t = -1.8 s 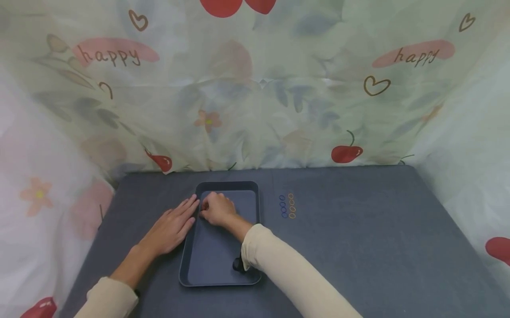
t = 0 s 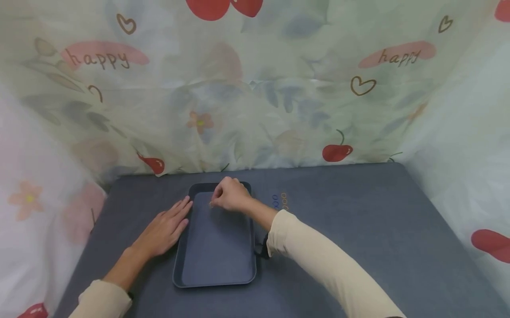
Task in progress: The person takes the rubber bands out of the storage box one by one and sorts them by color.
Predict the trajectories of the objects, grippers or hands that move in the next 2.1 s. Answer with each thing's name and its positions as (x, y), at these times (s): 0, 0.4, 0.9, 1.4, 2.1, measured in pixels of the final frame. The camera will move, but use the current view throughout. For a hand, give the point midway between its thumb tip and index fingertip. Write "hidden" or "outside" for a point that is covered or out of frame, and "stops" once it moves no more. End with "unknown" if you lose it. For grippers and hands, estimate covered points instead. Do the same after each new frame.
yellow rubber band: (211, 206) (229, 200) (257, 200) (279, 213) hidden
right hand: (213, 203) (231, 197) (260, 197) (280, 210) unknown

